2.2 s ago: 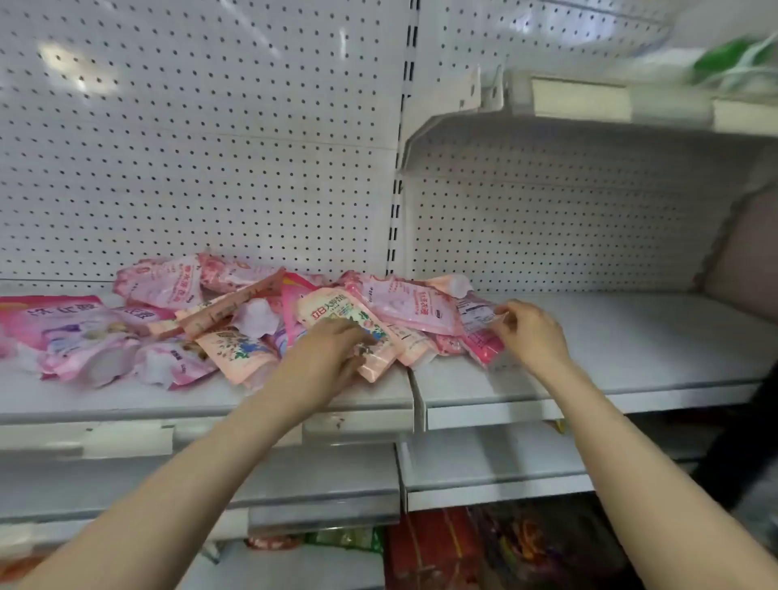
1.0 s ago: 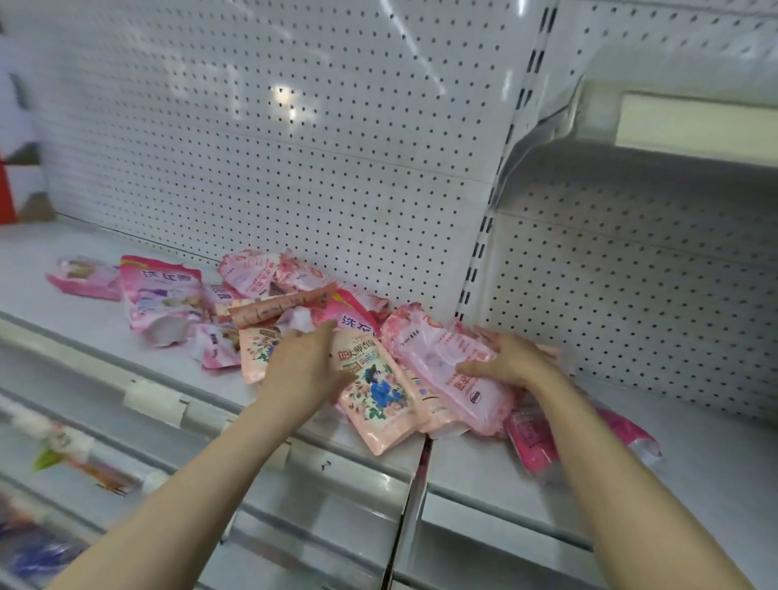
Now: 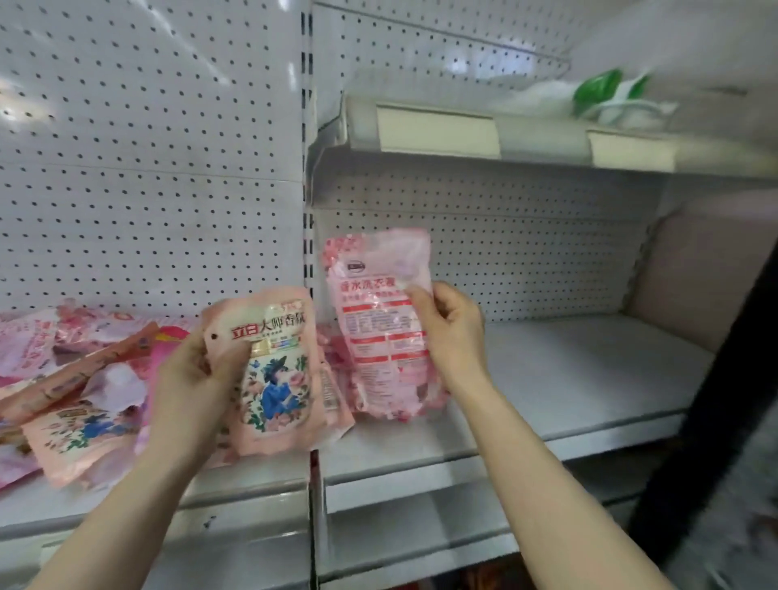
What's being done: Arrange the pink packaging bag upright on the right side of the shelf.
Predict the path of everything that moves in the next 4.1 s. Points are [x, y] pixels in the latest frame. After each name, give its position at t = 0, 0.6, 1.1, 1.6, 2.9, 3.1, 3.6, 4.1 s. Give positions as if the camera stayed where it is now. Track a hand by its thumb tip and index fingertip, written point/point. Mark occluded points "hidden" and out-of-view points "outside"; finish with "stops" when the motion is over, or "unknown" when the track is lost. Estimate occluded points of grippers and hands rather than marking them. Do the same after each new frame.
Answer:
peach pouch with blue figure: [270, 371] [388, 373] [463, 359] [542, 345] [519, 335] stops
light pink floral pouch: [384, 324] [539, 312] [530, 290] stops
peach pouch with blue figure: [392, 327] [392, 327] [392, 327] [392, 327] [404, 293] [419, 312] [445, 283] [447, 289]
hot pink detergent pouch: [408, 394] [408, 394] [397, 383] [385, 369] [378, 407] [378, 407] [381, 401] [381, 413]
left hand: [245, 341]/[246, 329] [359, 351]/[361, 346] [421, 338]/[420, 331] [441, 387]/[434, 385] [391, 334]/[384, 323] [397, 349]/[400, 338] [384, 378]/[372, 348] [357, 363]/[367, 330]
right hand: [411, 290]/[420, 319] [564, 297]/[549, 295] [467, 316]/[473, 296] [547, 326]/[557, 334] [413, 302]/[408, 290] [429, 294]/[431, 275] [459, 270]/[457, 267] [422, 331]/[427, 320]

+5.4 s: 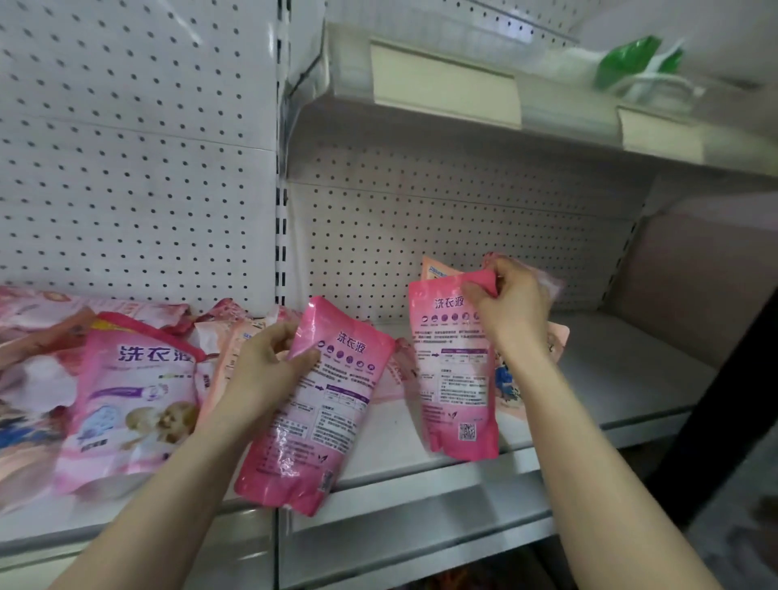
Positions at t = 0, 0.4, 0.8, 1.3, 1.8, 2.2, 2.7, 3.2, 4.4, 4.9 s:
hot pink detergent pouch: [455, 365] [468, 328] [478, 272] stops
hot pink detergent pouch: [316, 406] [322, 407] [393, 379] [513, 365] [472, 362] [422, 321] [425, 292] [427, 264] stops
light pink floral pouch: hidden [409, 375] [380, 375] [356, 375] [364, 333] [338, 355] [394, 365] [435, 361] [445, 353] [445, 353]
light pink floral pouch: [328, 329] [328, 329] [328, 329] [328, 329] [328, 329] [328, 329] [328, 329] [328, 329] [305, 313] [392, 330]
left hand: [318, 352]/[319, 338] [325, 353]/[324, 331] [373, 326]/[377, 312] [424, 389]/[415, 374] [359, 301]/[364, 320] [315, 306]/[330, 316] [354, 378]/[355, 357] [256, 402]/[253, 399] [269, 304]/[251, 309] [212, 335]/[219, 309]
right hand: [468, 286]/[475, 291] [502, 295]/[491, 273] [432, 321]/[438, 328] [531, 310]/[537, 322] [482, 290]/[483, 291] [438, 274]/[440, 272] [431, 303]/[435, 312] [447, 296]/[433, 274] [306, 309]/[334, 273] [389, 262]/[397, 258]

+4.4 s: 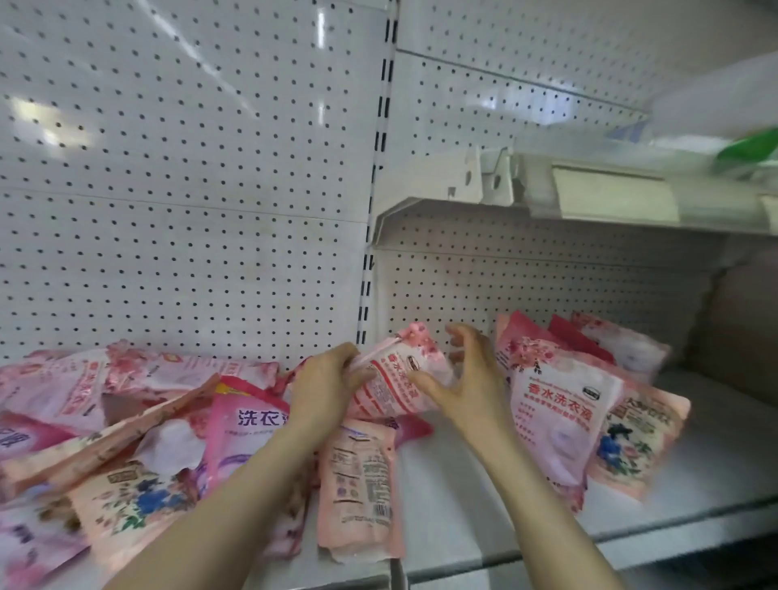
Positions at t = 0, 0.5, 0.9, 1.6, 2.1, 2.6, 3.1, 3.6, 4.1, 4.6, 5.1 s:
light pink floral pouch: [395, 375] [481, 394] [491, 377] [488, 357] stops
peach pouch with blue figure: [360, 489] [360, 489] [360, 489] [409, 437] [431, 432] [442, 390] stops
peach pouch with blue figure: [322, 401] [322, 401] [322, 401] [322, 401] [342, 382] [345, 372] [419, 456] stops
hot pink detergent pouch: [249, 450] [249, 450] [249, 450] [249, 450] [249, 450] [249, 450] [249, 450] [261, 469] [317, 501] [505, 549] [525, 465]
left hand: [372, 369]/[357, 375] [322, 401]/[325, 374] [303, 433]/[300, 414] [324, 409]/[327, 393] [320, 386]/[327, 385] [308, 374]/[328, 386] [246, 456]/[241, 411] [254, 424]/[235, 396] [301, 451]/[308, 428] [448, 461]/[439, 405] [436, 445]/[423, 371]
right hand: [411, 376]/[435, 340] [492, 330]/[498, 325] [451, 405]/[439, 362] [445, 385]/[442, 382] [464, 377]/[461, 350] [363, 362]/[370, 358] [415, 438]/[434, 437] [439, 433]/[444, 399] [407, 439]/[431, 385] [528, 434]/[528, 432] [548, 395]/[554, 385]

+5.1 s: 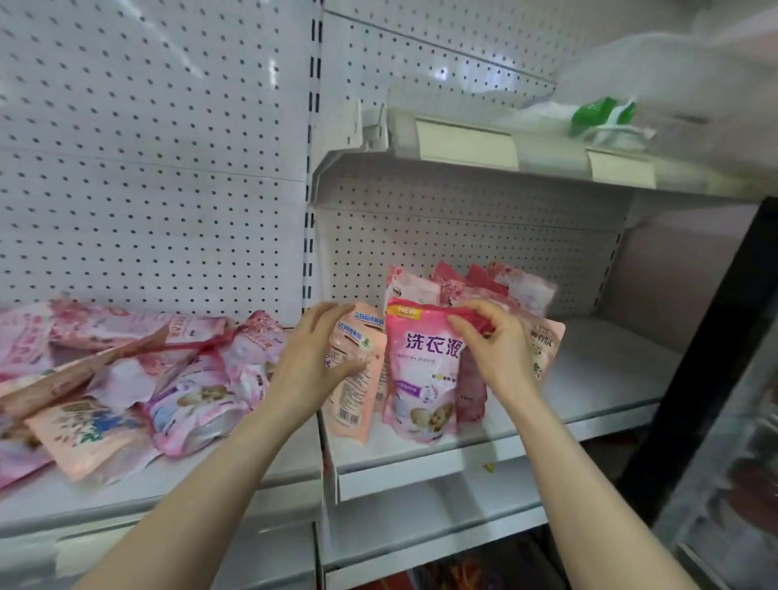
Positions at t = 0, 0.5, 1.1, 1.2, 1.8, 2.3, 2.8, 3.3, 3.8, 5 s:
hot pink detergent pouch: [425, 371] [391, 373] [328, 354] stops
hot pink detergent pouch: [294, 372] [294, 372] [262, 365] [243, 358] [252, 404] [228, 324] [274, 334] [276, 323] stops
peach pouch with blue figure: [83, 371] [83, 371] hidden hidden hidden [119, 349] [105, 329] [10, 326] outside [7, 287]
light pink floral pouch: [134, 327] [134, 327] [134, 327] [134, 327] [134, 327] [134, 327] [134, 327] [134, 327] [163, 332] [116, 259]
left hand: [361, 367]/[349, 307] [281, 365]/[278, 329] [154, 373]/[170, 319] [148, 355]/[161, 312] [160, 385]/[176, 385] [125, 366]/[142, 319] [70, 320]/[77, 334] outside outside outside
right hand: [447, 318]/[448, 307] [402, 326]/[407, 299] [272, 355]/[272, 361] [254, 343]/[251, 346] [253, 356]/[278, 366] [236, 254]/[251, 275] [276, 289]/[278, 276] [119, 354]/[136, 357] [199, 336]/[215, 342] [156, 192]/[157, 197]

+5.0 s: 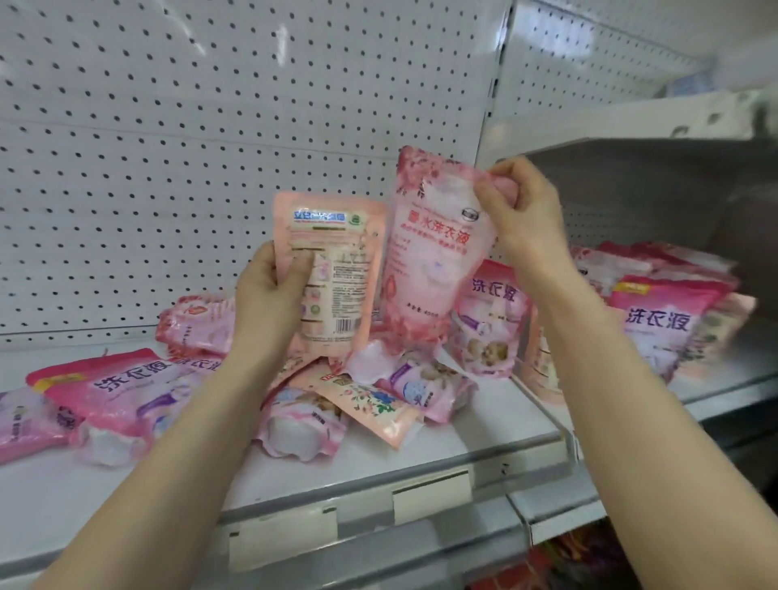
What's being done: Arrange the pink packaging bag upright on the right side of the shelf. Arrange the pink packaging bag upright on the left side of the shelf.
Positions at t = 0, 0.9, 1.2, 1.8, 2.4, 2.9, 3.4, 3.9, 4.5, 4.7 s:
peach pouch with blue figure: [328, 274] [507, 351] [502, 352] [499, 358] stops
light pink floral pouch: [438, 246] [619, 353] [590, 344] [621, 341] hidden hidden hidden hidden hidden hidden
light pink floral pouch: [201, 325] [201, 325] [201, 325] [201, 325] [246, 323] [204, 274] [123, 278] [107, 283] stops
hot pink detergent pouch: [136, 392] [136, 392] [136, 392] [136, 392] [185, 407] [162, 367] outside outside [23, 306] [28, 284]
left hand: [306, 256]/[311, 246] [497, 335]/[496, 312] [494, 341]/[493, 317] [407, 358]/[416, 336] [164, 456]/[182, 389] [84, 338]/[104, 341] outside outside outside outside
right hand: [479, 183]/[482, 188] [648, 289]/[658, 294] [614, 282]/[613, 281] [524, 288]/[510, 269] [276, 336]/[295, 334] [208, 226]/[203, 234] [121, 213]/[116, 217] outside outside/[6, 247] [23, 222]/[16, 237]

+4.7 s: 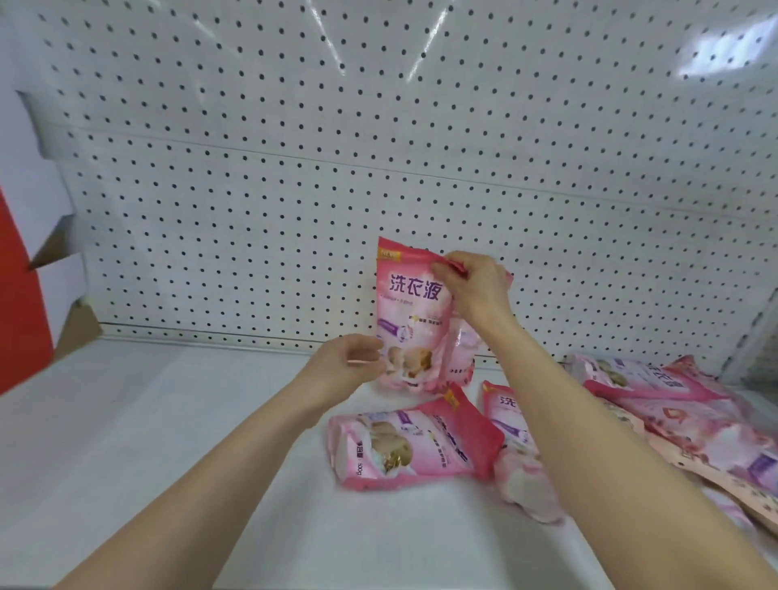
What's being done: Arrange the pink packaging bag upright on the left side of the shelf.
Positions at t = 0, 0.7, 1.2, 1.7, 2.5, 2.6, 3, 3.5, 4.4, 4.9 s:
hot pink detergent pouch: [413, 316] [409, 300] stops
hot pink detergent pouch: [413, 443] [412, 461] [393, 358] [404, 360] [393, 358] [393, 358] [393, 358] [393, 358] [394, 362] [377, 355]
hot pink detergent pouch: [523, 453] [523, 453] [523, 453] [523, 453] [528, 455] [529, 460] [533, 463] [525, 442] [508, 359] [502, 351]
hot pink detergent pouch: [642, 378] [642, 378] [642, 378] [642, 378] [617, 376] [613, 375] [642, 356] [555, 340] [563, 351] [563, 351]
left hand: [384, 366]/[384, 346] [414, 453]/[405, 413] [383, 391]/[379, 347] [411, 361]/[407, 320] [521, 425]/[485, 371] [525, 427]/[487, 379] [542, 422]/[512, 388] [525, 401]/[512, 373] [413, 326]/[418, 294] [504, 363]/[517, 333]
right hand: [433, 266]/[435, 280] [451, 421]/[465, 427] [399, 300]/[405, 295] [584, 372]/[580, 363] [671, 369]/[675, 374] [659, 365]/[677, 375] [681, 329]/[687, 330] [565, 298]/[575, 293] [533, 287]/[524, 297] [675, 325]/[661, 310]

